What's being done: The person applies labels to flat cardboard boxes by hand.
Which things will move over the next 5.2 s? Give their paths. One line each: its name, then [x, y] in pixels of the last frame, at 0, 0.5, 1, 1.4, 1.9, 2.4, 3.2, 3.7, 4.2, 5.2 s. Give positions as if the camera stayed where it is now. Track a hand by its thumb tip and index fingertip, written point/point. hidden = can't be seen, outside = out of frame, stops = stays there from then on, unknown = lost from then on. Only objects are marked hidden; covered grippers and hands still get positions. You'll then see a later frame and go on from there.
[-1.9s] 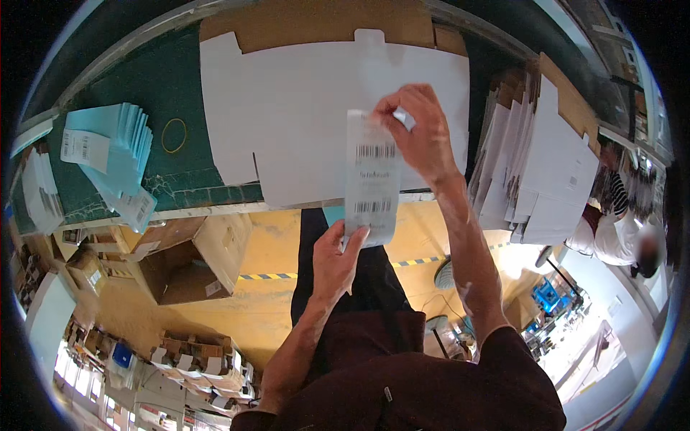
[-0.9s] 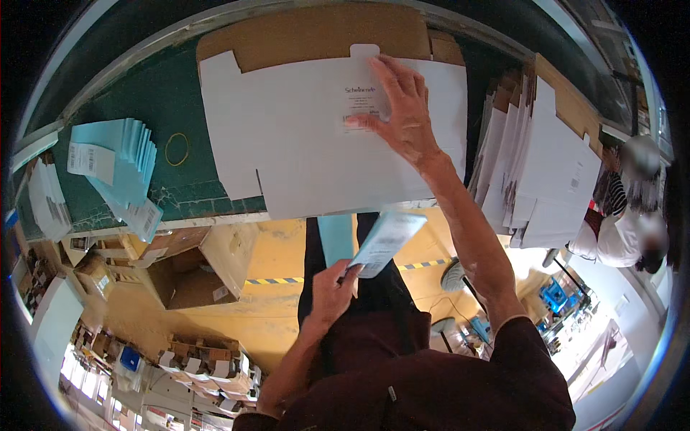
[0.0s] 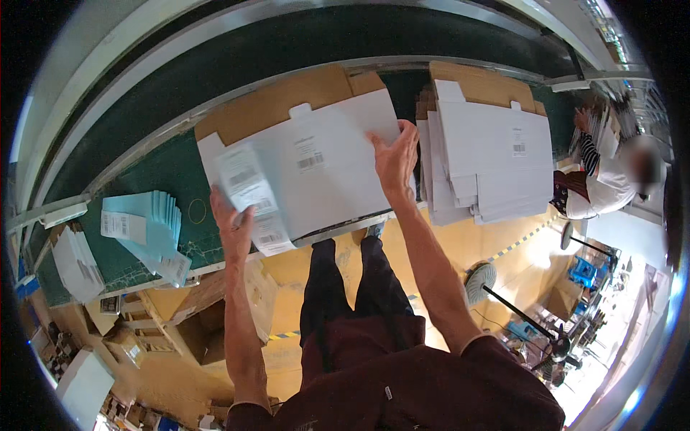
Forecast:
strip of barcode labels on blue backing: [253, 199] [423, 183] [443, 222] [378, 250] [351, 230] [333, 192] [373, 215] [270, 208] [286, 207] [367, 241]
flat white cardboard box: [302, 162] [479, 172] [498, 146] [498, 146] [498, 146] [498, 146] [498, 146] [498, 146] [498, 146] hidden
flat white cardboard box: hidden [305, 164] [305, 164] [305, 164] [305, 164] [305, 164] [305, 164] [309, 164] [399, 167] [500, 153]
left hand: [252, 210]/[241, 193] [416, 228]/[416, 206] [414, 258]/[414, 243] [358, 250]/[359, 245] [357, 263]/[354, 255] [336, 221]/[342, 222] [345, 231]/[342, 226] [270, 219]/[266, 207] [281, 266]/[266, 238] [356, 241]/[355, 231]
right hand: [368, 136]/[400, 122] [542, 146]/[549, 141] [473, 212]/[454, 190] [385, 235]/[382, 220] [346, 191]/[346, 181] [312, 141]/[316, 133] [320, 148]/[328, 107] [357, 156]/[408, 130] [503, 150]/[513, 140] [372, 234]/[365, 220]

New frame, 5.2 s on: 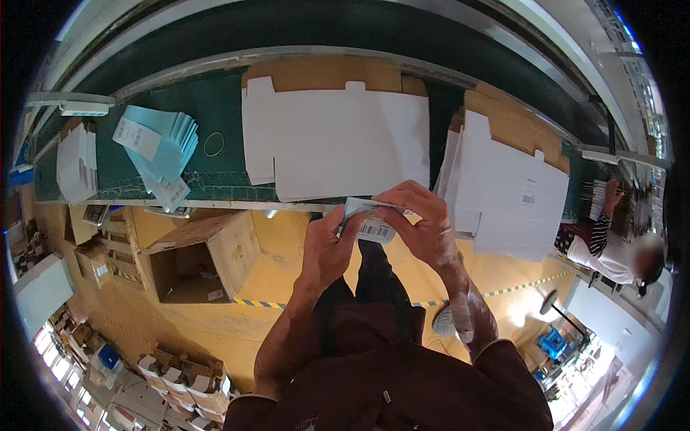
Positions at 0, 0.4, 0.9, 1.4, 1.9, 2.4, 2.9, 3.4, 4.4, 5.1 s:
strip of barcode labels on blue backing: [373, 220] [352, 205] [354, 173] [356, 215] [363, 152] [263, 142] [280, 166] [474, 188] [356, 210] [351, 173]
flat white cardboard box: [337, 135] [337, 135] [337, 135] [337, 135] [337, 135] [338, 131] [435, 183] [511, 190] [525, 184] [525, 184]
left hand: [362, 217]/[363, 208] [352, 235]/[351, 228] [350, 205]/[353, 209] [340, 245]/[337, 249] [345, 165]/[343, 159] [258, 131]/[247, 123] [272, 185]/[272, 176] [467, 195]/[460, 171] [349, 206]/[345, 205] [349, 210]/[350, 211]
right hand: [381, 213]/[379, 198] [358, 175]/[357, 165] [353, 121]/[360, 116] [345, 122]/[360, 95] [373, 134]/[399, 111] [379, 125]/[420, 129] [511, 200]/[513, 194] [548, 202]/[555, 200] [364, 194]/[364, 183] [352, 120]/[357, 114]

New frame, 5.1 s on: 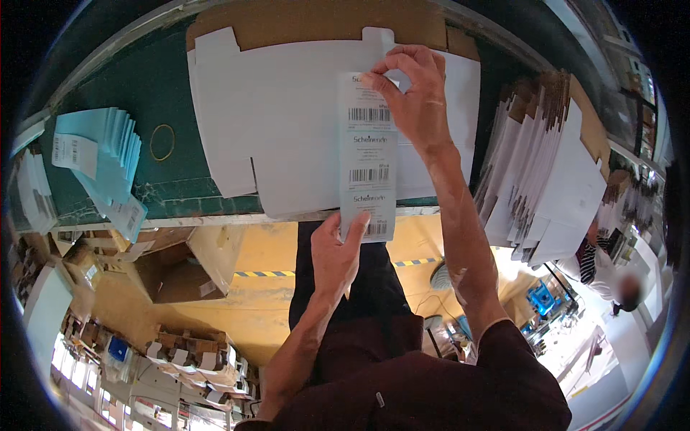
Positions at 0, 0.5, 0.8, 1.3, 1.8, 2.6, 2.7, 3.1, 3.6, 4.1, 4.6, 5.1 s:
strip of barcode labels on blue backing: [368, 165] [364, 201] [372, 217] [271, 130] [177, 205] [518, 263] [500, 272] [420, 278] [383, 201] [364, 162] [362, 177] [383, 190]
flat white cardboard box: [332, 116] [332, 116] [332, 116] [335, 110] [421, 175] [567, 194] stops
left hand: [366, 217]/[364, 212] [352, 243]/[349, 244] [346, 262]/[343, 252] [265, 143]/[256, 116] [196, 242]/[183, 216] [456, 288]/[462, 270] [443, 295]/[447, 275] [409, 269]/[405, 251] [367, 252]/[367, 244] [355, 212]/[356, 208] [352, 219]/[352, 221] [349, 230]/[349, 210]
right hand: [368, 83]/[377, 75] [353, 84]/[382, 47] [361, 83]/[394, 33] [413, 103]/[470, 99] [559, 173]/[569, 162] [562, 268]/[563, 236] [536, 281]/[544, 249] [442, 273]/[449, 260] [391, 137]/[400, 129] [361, 82]/[369, 74] [354, 79]/[368, 68] [359, 90]/[391, 46]

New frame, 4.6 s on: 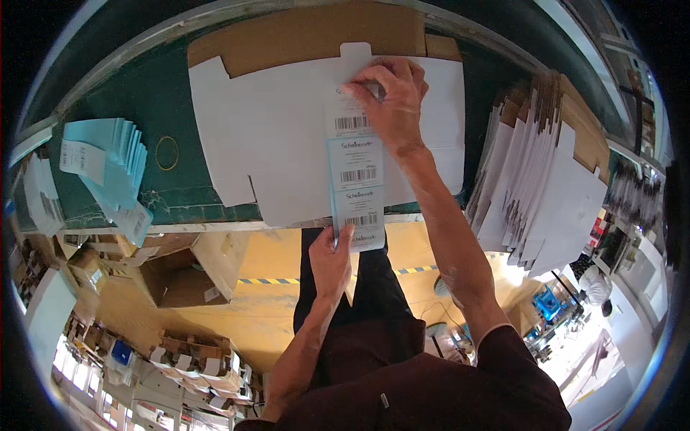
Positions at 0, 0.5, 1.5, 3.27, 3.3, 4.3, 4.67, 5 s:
strip of barcode labels on blue backing: [357, 185] [377, 197] hidden [503, 181] [499, 180] [468, 319] [455, 318] [451, 345]
flat white cardboard box: [323, 127] [323, 127] [377, 101] [562, 206] [563, 199] [569, 205] stops
left hand: [349, 226]/[350, 228] [345, 236]/[344, 217] [414, 62]/[408, 43] [496, 176]/[495, 152] [489, 176]/[492, 153] [419, 330]/[422, 306] [429, 305]/[439, 283] [456, 364]/[471, 325]
right hand: [347, 91]/[360, 79] [353, 101]/[382, 57] [388, 110]/[419, 97] [576, 196]/[589, 197] [577, 189]/[589, 190] [453, 353]/[456, 331] [448, 364]/[449, 345] [428, 355]/[430, 343]

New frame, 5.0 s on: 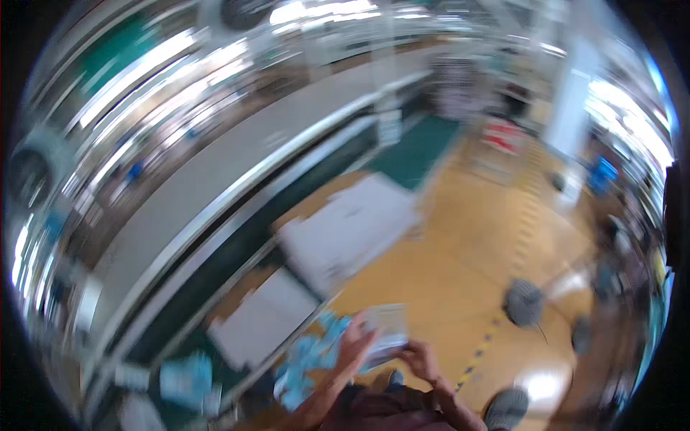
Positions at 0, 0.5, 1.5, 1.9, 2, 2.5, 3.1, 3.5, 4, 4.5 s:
strip of barcode labels on blue backing: [384, 332] [355, 350] [366, 347] [383, 340] [381, 341] [376, 343] [375, 349] [376, 352] [378, 358] [388, 358]
left hand: [379, 332]/[369, 312] [348, 351]/[348, 344] [354, 349]/[355, 341] [370, 351]/[373, 341] [367, 352]/[371, 343] [364, 352]/[364, 341] [358, 360]/[358, 350] [363, 360]/[363, 350] [372, 368]/[368, 359] [387, 367]/[387, 360]
right hand: [393, 353]/[391, 348] [374, 364]/[369, 359] [377, 354]/[372, 334] [394, 347]/[392, 331] [393, 346]/[391, 333] [390, 347]/[386, 334] [390, 353]/[388, 340] [389, 357]/[386, 343] [389, 360]/[387, 348] [395, 359]/[392, 346]

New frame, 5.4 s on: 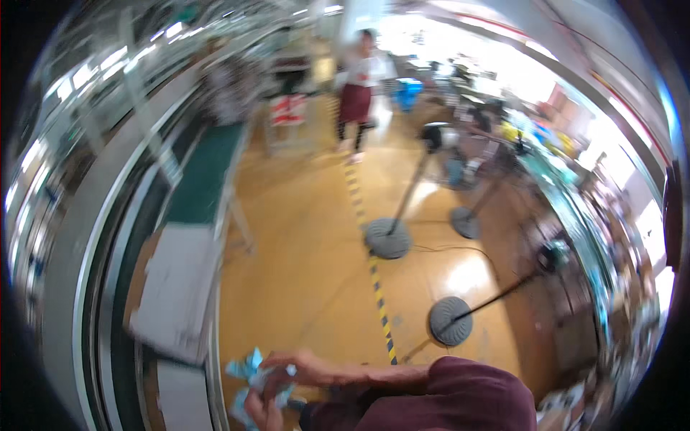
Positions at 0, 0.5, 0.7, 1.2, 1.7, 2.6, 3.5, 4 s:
strip of barcode labels on blue backing: [274, 384] [272, 402] [262, 409] [265, 383] [265, 386] [251, 420] [203, 405] [204, 405]
left hand: [272, 383]/[269, 376] [279, 404]/[280, 404] [269, 413]/[267, 407] [266, 393]/[263, 386] [265, 387]/[265, 383] [277, 419]/[275, 416] [214, 411]/[220, 408] [213, 410]/[220, 407]
right hand: [281, 379]/[264, 366] [270, 396]/[259, 392] [263, 408]/[249, 402] [271, 380]/[262, 373] [271, 376]/[261, 369] [216, 410]/[209, 407] [181, 394]/[178, 392] [181, 393]/[178, 391]

